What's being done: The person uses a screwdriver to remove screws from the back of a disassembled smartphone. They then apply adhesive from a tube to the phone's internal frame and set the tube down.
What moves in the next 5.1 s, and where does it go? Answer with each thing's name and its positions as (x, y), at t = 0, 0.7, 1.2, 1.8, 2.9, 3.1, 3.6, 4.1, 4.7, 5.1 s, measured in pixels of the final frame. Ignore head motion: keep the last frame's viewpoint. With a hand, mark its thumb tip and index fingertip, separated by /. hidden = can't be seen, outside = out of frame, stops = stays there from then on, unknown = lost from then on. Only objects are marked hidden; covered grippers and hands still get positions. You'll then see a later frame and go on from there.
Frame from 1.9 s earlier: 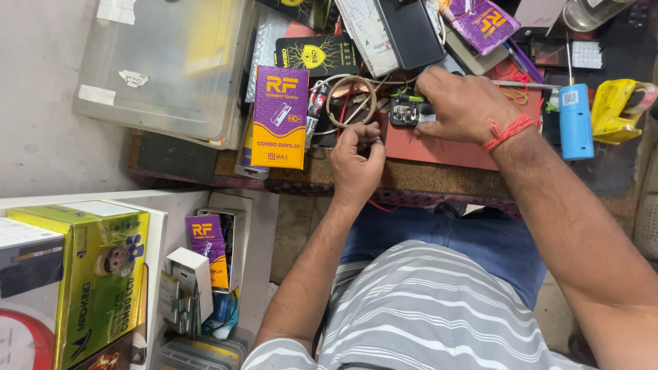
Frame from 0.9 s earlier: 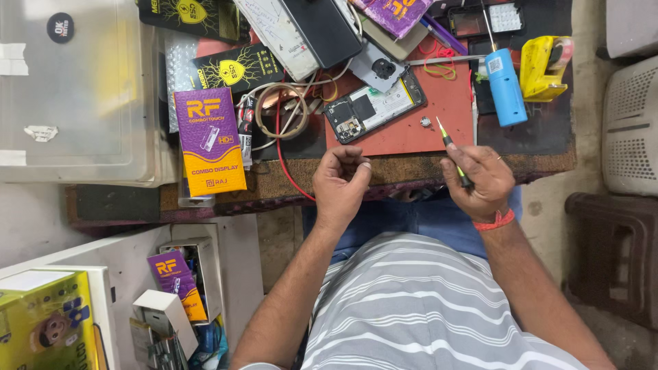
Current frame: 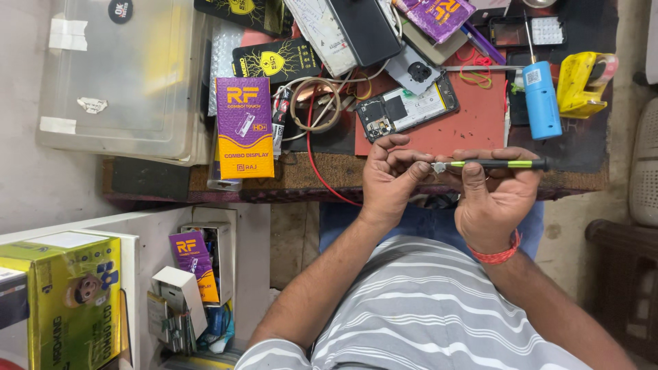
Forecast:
black and green screwdriver: (491, 164) (492, 165) (493, 158) (502, 156) (489, 156) (489, 153) (490, 147) (491, 148) (489, 165) (491, 165)
small silver phone component: (438, 166) (438, 168) (439, 164) (443, 160) (436, 161) (437, 158) (438, 151) (438, 152) (434, 158) (436, 159)
left hand: (424, 163)/(408, 139) (424, 167)/(401, 151) (423, 164)/(400, 148) (426, 157)/(399, 144) (422, 160)/(397, 146) (421, 156)/(397, 145) (421, 154)/(401, 138) (420, 146)/(401, 142) (421, 151)/(403, 148) (424, 152)/(402, 150)
right hand: (471, 164)/(494, 154) (470, 167)/(497, 154) (467, 159)/(494, 145) (477, 157)/(509, 147) (463, 159)/(492, 146) (463, 154)/(492, 141) (466, 147)/(492, 139) (464, 151)/(495, 136) (461, 162)/(493, 153) (463, 163)/(495, 154)

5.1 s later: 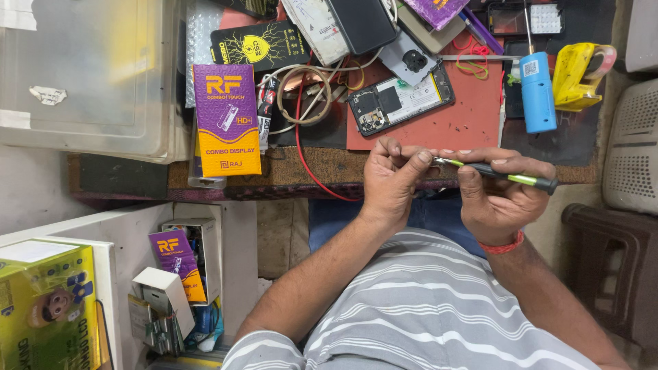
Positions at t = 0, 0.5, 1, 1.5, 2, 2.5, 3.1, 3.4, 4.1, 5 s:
black and green screwdriver: (497, 173) (456, 100) (370, 79) (346, 81) (339, 81) (350, 82) (343, 86) (398, 120) (482, 173) (534, 211)
small silver phone component: (436, 161) (408, 124) (342, 92) hidden hidden hidden hidden hidden (442, 153) (513, 188)
left hand: (423, 154)/(400, 150) (376, 145)/(360, 132) (353, 136)/(337, 133) (347, 135)/(333, 130) (348, 140)/(333, 131) (350, 141)/(337, 134) (348, 142)/(336, 135) (337, 145)/(327, 124) (365, 144)/(352, 131) (441, 119)/(431, 105)
right hand: (466, 170)/(500, 161) (431, 110)/(508, 69) (354, 91)/(376, 53) (347, 89)/(339, 54) (328, 83)/(325, 48) (336, 85)/(334, 47) (336, 96)/(325, 59) (331, 103)/(319, 70) (475, 174)/(495, 170) (556, 215)/(537, 207)

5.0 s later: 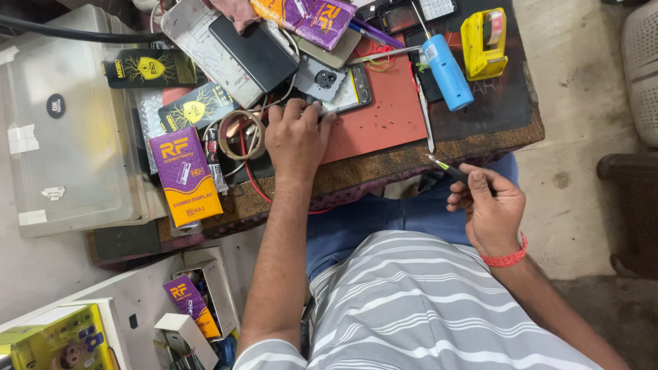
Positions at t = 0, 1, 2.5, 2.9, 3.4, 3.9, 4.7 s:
disassembled smartphone: (331, 98) (314, 99) (314, 99) (314, 99) (314, 99) (311, 98) (311, 84)
black and green screwdriver: (459, 175) (443, 184) (390, 175) (326, 153) (394, 132) (399, 137) (406, 121)
small silver phone component: (432, 157) (401, 169) (343, 164) (283, 146) (360, 113) (369, 121) (385, 110)
left hand: (332, 115)/(317, 106) (394, 170)/(405, 160) (351, 195)/(357, 187) (317, 220)/(322, 211) (324, 201)/(332, 197) (311, 130)/(296, 93) (304, 101)/(300, 87)
right hand: (477, 173)/(463, 169) (439, 188)/(440, 180) (370, 182)/(375, 176) (311, 163)/(310, 157) (381, 136)/(386, 135) (391, 147)/(396, 140) (406, 134)/(408, 123)

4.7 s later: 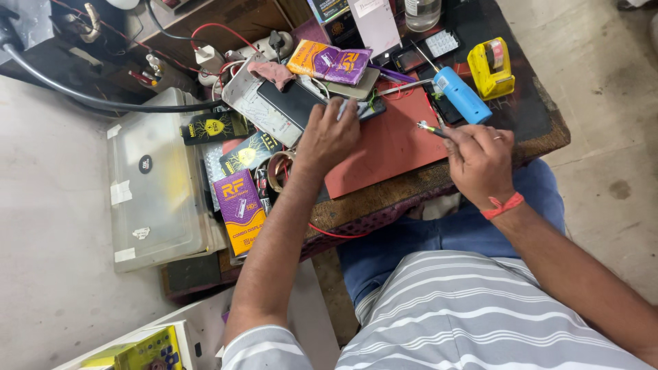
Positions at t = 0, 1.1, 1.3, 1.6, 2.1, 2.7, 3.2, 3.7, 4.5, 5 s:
disassembled smartphone: (352, 115) (369, 150) (366, 151) (364, 156) stops
black and green screwdriver: (443, 135) (424, 104) stops
adhesive tube: (263, 191) (263, 191) (263, 191) (263, 191) hidden hidden (318, 188) (401, 213) (414, 216) (432, 218)
purple and orange RF display box: (242, 212) (242, 212) (242, 212) (242, 212) (233, 201) (183, 189) (201, 277) (201, 277) (201, 277) (228, 248)
left hand: (349, 128)/(345, 116) (353, 179)/(345, 163) (350, 184)/(339, 171) (335, 203)/(326, 201) (243, 220)/(215, 222) (255, 190)/(246, 198) (301, 203)/(298, 207) (393, 242)/(387, 232) (388, 248)/(384, 242) (233, 270)/(220, 253)
right hand: (445, 143)/(446, 132) (412, 146)/(404, 138) (441, 115)/(443, 110) (423, 216)/(425, 209) (424, 216)/(418, 176) (428, 232)/(413, 203) (379, 218)/(370, 180) (393, 192)/(386, 197) (401, 206)/(403, 196) (412, 196)/(412, 178)

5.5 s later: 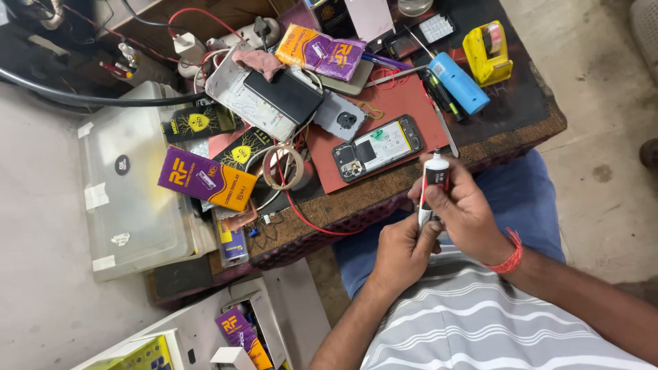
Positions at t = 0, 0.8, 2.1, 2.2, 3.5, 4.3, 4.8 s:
adhesive tube: (433, 190) (451, 189) (445, 119) (441, 123) (435, 112) (442, 121) (429, 108)
left hand: (440, 222)/(439, 230) (454, 217)/(441, 228) (399, 151)/(384, 124) stops
right hand: (432, 188)/(424, 162) (453, 196)/(442, 173) (423, 110)/(424, 97) (424, 113)/(423, 100) (416, 103)/(417, 96) (423, 112)/(424, 104) (411, 99)/(411, 92)

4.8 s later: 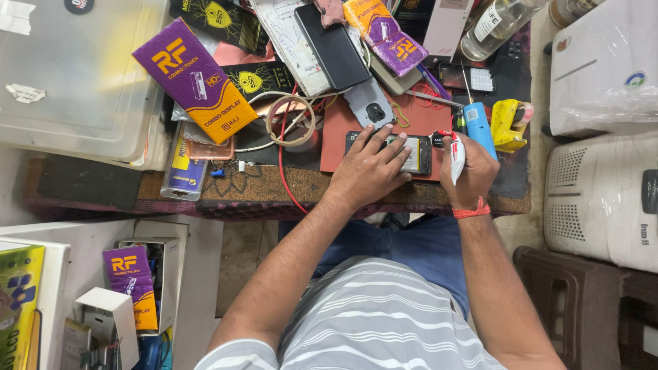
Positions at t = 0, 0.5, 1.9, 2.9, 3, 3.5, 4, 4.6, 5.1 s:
disassembled smartphone: (389, 154) (389, 155) (387, 156) (410, 159) (408, 150) (378, 192) stops
adhesive tube: (453, 153) (459, 155) (457, 180) (498, 211) (503, 207) (443, 164) (429, 169) (433, 185) (439, 214)
left hand: (407, 177)/(406, 148) (408, 178)/(407, 149) (406, 179)/(405, 152) (416, 177)/(410, 146) (432, 151)/(419, 133) (384, 164)/(378, 158) (383, 164)/(377, 160) (384, 165)/(381, 161) (380, 164)/(373, 159)
right hand: (446, 137)/(450, 132) (450, 138)/(454, 134) (449, 165)/(456, 160) (491, 195)/(480, 187) (490, 193)/(483, 182) (427, 152)/(422, 154) (417, 153)/(425, 156) (417, 171)/(421, 175) (423, 198)/(425, 202)

